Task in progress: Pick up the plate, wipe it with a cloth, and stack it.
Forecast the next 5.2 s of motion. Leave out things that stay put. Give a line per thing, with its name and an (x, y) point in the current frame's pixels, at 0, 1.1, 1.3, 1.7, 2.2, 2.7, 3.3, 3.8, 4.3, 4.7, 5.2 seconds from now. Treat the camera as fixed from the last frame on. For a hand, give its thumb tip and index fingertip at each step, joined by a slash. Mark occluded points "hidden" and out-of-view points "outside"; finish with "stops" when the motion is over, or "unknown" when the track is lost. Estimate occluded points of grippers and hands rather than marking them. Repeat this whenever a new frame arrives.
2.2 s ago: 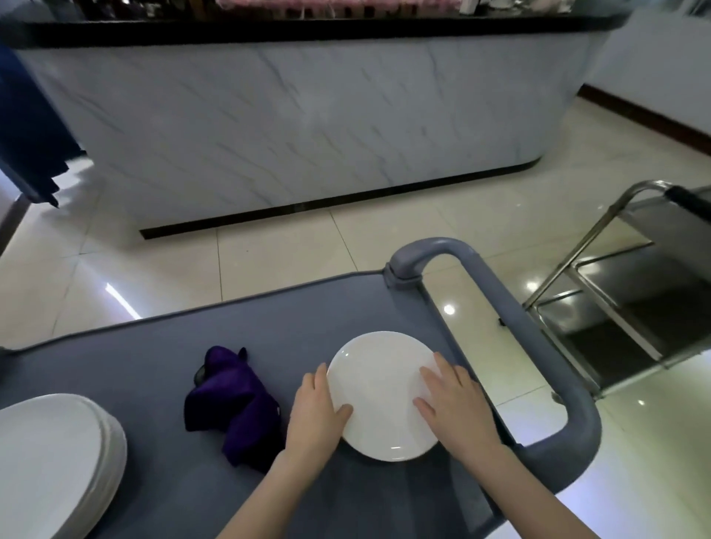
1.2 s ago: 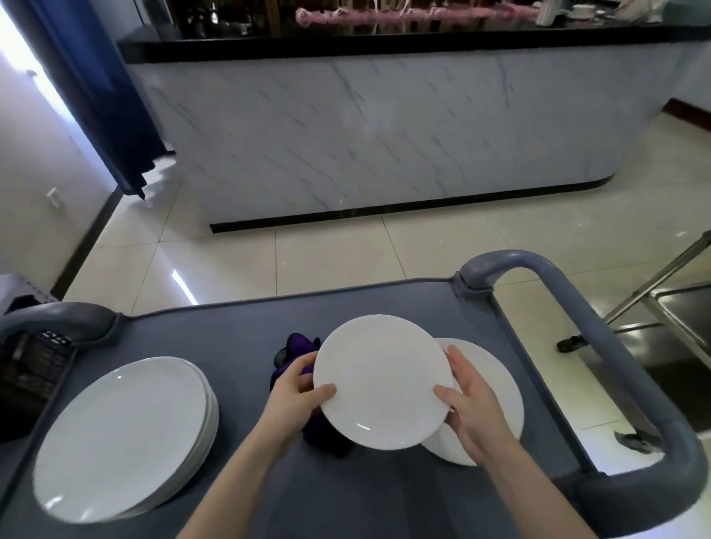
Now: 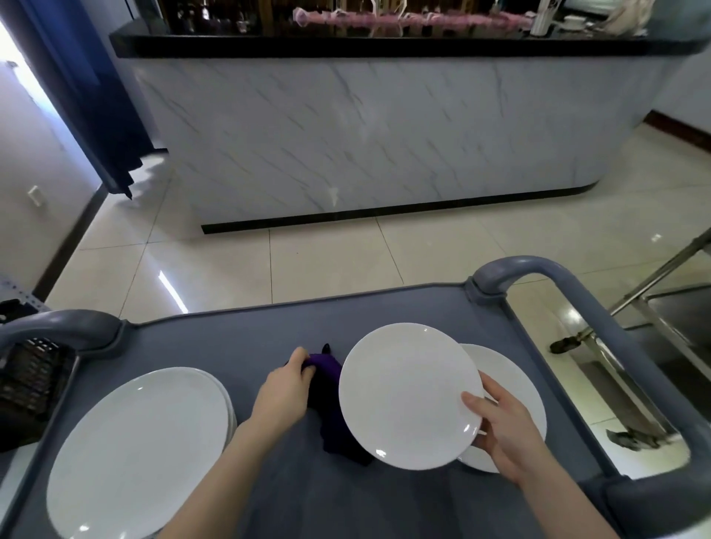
white round plate: (411, 396) (374, 374) (362, 389) (372, 397) (372, 373) (361, 403) (385, 405) (386, 376) (386, 408) (383, 370) (371, 410)
purple and dark gray cloth: (330, 402) (347, 375) (332, 372) (318, 405) (325, 407) (335, 391) (331, 416) (327, 426) (321, 422) (323, 427) (315, 397)
left hand: (309, 364)/(306, 371) (400, 426)/(411, 378) (392, 385)/(393, 332) (345, 355)/(335, 309) (373, 457)/(385, 398) (393, 376)/(398, 325) (323, 349)/(326, 353) (313, 351)/(312, 355) (316, 354)/(316, 363) (302, 362)/(310, 364) (308, 339)/(315, 342)
right hand: (461, 394)/(461, 368) (424, 367)/(415, 334) (411, 381)/(398, 344) (423, 380)/(417, 347) (419, 371)/(415, 335) (413, 395)/(399, 344) (440, 388)/(433, 347) (445, 371)/(441, 331) (436, 374)/(420, 338) (436, 353)/(449, 320) (398, 332)/(390, 345)

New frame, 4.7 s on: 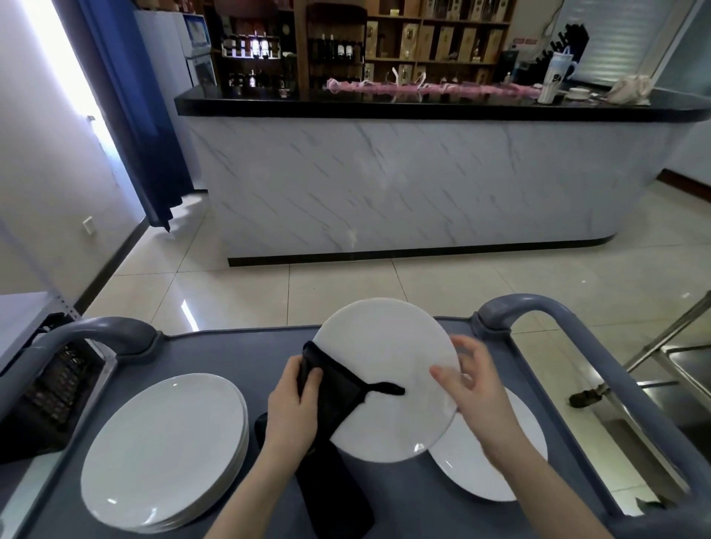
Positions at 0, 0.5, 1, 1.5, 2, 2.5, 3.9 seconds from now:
white round plate: (386, 379) (373, 412) (382, 379) (385, 403) (369, 387) (363, 396) (357, 378)
purple and dark gray cloth: (329, 428) (324, 398) (329, 433) (328, 420) (318, 424) (307, 419) (306, 426)
left hand: (315, 368)/(321, 369) (321, 346)/(327, 349) (315, 370)/(316, 375) (321, 354)/(323, 366) (303, 364)/(305, 373) (292, 359)/(297, 368) (288, 370)/(288, 382)
right hand: (433, 365)/(445, 337) (400, 343)/(392, 355) (439, 346)/(428, 357) (421, 337)/(413, 353) (411, 340)/(408, 318) (401, 333)/(396, 354) (395, 339)/(402, 307)

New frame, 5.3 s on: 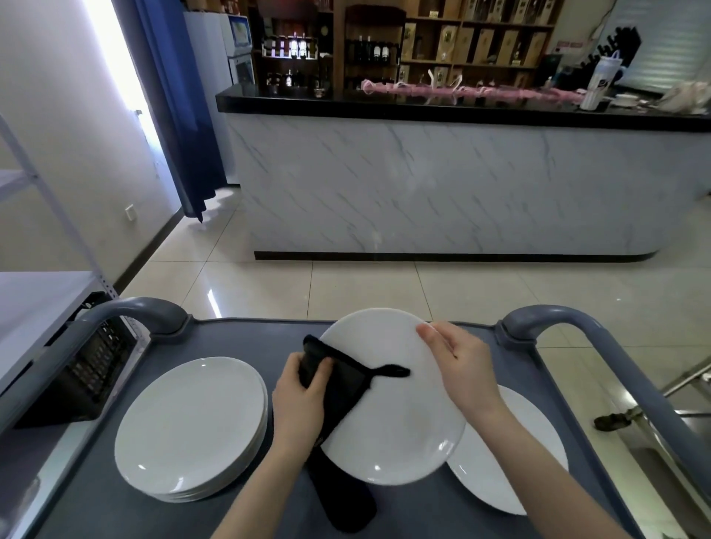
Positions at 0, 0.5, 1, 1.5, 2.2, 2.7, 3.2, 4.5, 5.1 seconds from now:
white round plate: (388, 396) (373, 377) (380, 368) (389, 393) (375, 374) (372, 376) (395, 377) (408, 380) (404, 393)
purple and dark gray cloth: (334, 417) (335, 437) (338, 429) (338, 430) (338, 441) (334, 441) (344, 428) (375, 415) (362, 424)
left hand: (325, 360)/(322, 370) (315, 381)/(321, 383) (319, 364)/(321, 374) (331, 373)/(327, 379) (319, 383)/(327, 385) (310, 368)/(324, 379) (347, 363)/(355, 338) (415, 388)/(425, 359) (395, 398)/(376, 366)
right hand: (422, 324)/(426, 351) (422, 340)/(428, 331) (438, 336)/(428, 363) (433, 340)/(433, 361) (414, 363)/(423, 331) (411, 411)/(389, 394) (409, 386)/(409, 396) (440, 378)/(420, 382) (436, 383)/(421, 392)

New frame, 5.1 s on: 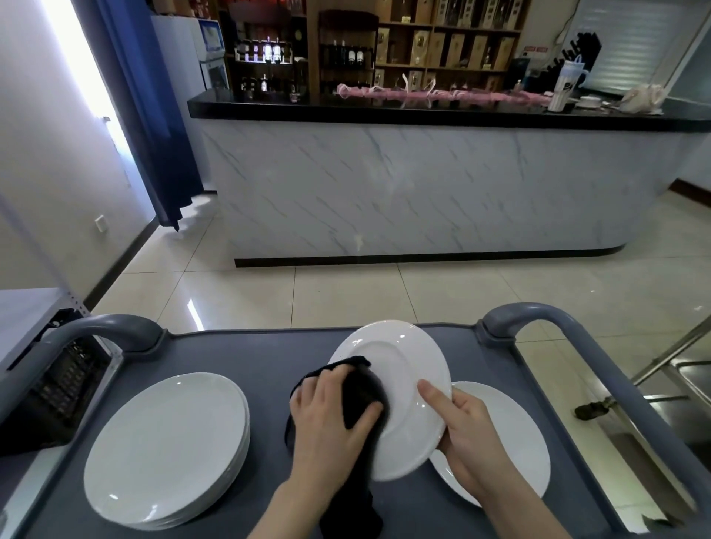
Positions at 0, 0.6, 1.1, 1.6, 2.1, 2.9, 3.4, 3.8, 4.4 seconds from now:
white round plate: (387, 400) (385, 404) (377, 383) (387, 413) (378, 379) (241, 404) (179, 426) (175, 438) (169, 442)
purple and dark gray cloth: (347, 433) (346, 442) (360, 448) (343, 463) (326, 493) stops
left hand: (377, 406)/(357, 374) (357, 375)/(350, 332) (391, 396)/(406, 348) (333, 387)/(336, 355) (313, 410)/(311, 397) (180, 419)/(177, 393) (112, 441)/(100, 415) (98, 457)/(101, 429) (116, 449)/(91, 416)
right hand: (418, 389)/(404, 398) (410, 393)/(403, 418) (413, 377)/(393, 368) (415, 409)/(407, 429) (399, 384)/(403, 407) (285, 425)/(298, 358) (250, 417)/(237, 389) (241, 424)/(237, 396) (256, 411)/(256, 393)

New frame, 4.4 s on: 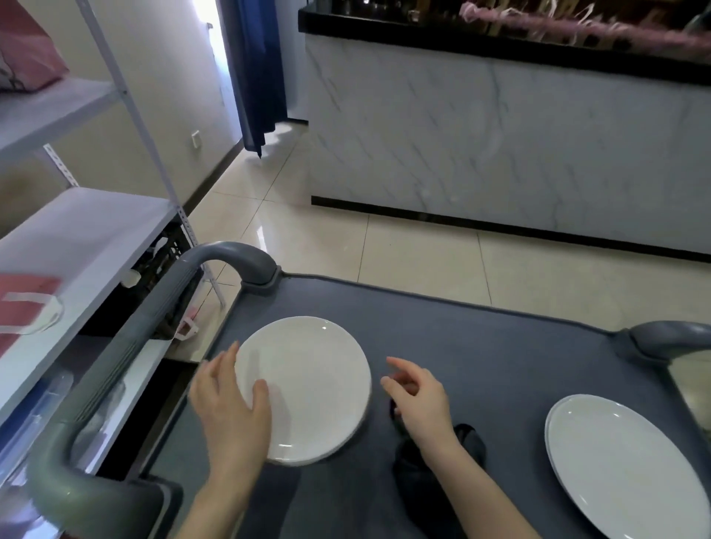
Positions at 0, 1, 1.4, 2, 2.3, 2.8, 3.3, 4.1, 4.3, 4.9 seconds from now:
white round plate: (631, 472) (631, 472) (626, 479) (550, 427) (541, 416) (550, 429) (558, 427) (570, 427) (562, 443) (565, 407)
purple and dark gray cloth: (435, 476) (435, 476) (435, 476) (435, 476) (451, 487) (449, 493) (463, 480) (513, 393) (528, 377) (553, 432)
left hand: (257, 386)/(235, 348) (575, 459)/(555, 413) (565, 464)/(565, 438) (472, 413)/(474, 390) (456, 481)/(448, 429) (448, 458)/(424, 424) (455, 388)/(432, 397) (552, 420)/(568, 367) (565, 409)/(599, 361) (599, 486)/(631, 433)
right hand: (384, 380)/(385, 361) (680, 502)/(683, 461) (684, 494)/(677, 460) (603, 434)/(607, 403) (595, 430)/(600, 398) (609, 443)/(618, 412) (621, 442)/(618, 417) (621, 443)/(626, 410) (616, 448)/(618, 416) (632, 416)/(618, 393)

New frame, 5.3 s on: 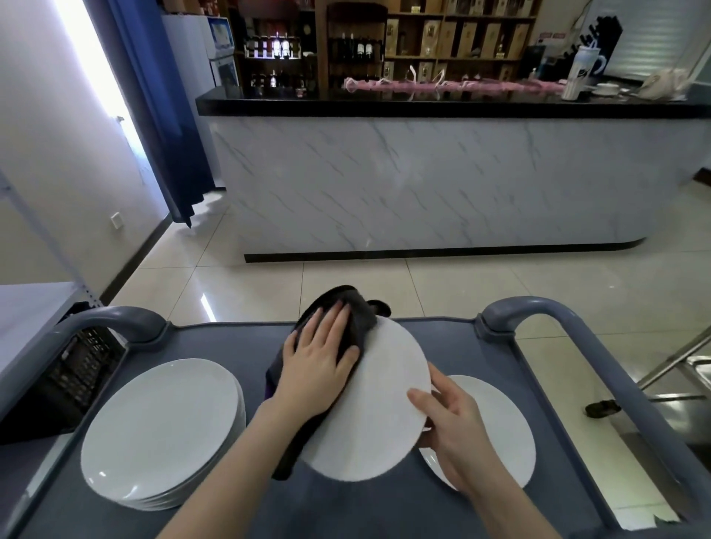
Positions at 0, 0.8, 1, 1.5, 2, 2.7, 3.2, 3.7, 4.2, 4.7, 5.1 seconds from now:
white round plate: (362, 398) (351, 392) (363, 398) (380, 368) (353, 406) (383, 422) (388, 410) (382, 404) (379, 405) (385, 413) (372, 404)
purple and dark gray cloth: (319, 361) (351, 399) (330, 392) (349, 412) (334, 406) (325, 428) (346, 430) (337, 435) (333, 437) (319, 430) (318, 429)
left hand: (351, 343)/(344, 302) (387, 382)/(401, 341) (361, 359)/(358, 321) (364, 420)/(365, 376) (369, 363)/(363, 321) (335, 366)/(338, 350) (337, 352)/(340, 346) (322, 367)/(321, 360) (320, 358)/(320, 358) (325, 366)/(330, 356) (310, 355)/(315, 350)
right hand: (409, 391)/(401, 360) (400, 381)/(393, 352) (407, 395)/(402, 359) (420, 382)/(419, 346) (396, 397)/(391, 365) (419, 379)/(398, 358) (413, 351)/(401, 339) (418, 356)/(407, 340) (425, 362)/(415, 348) (407, 350)/(407, 331) (400, 342)/(393, 346)

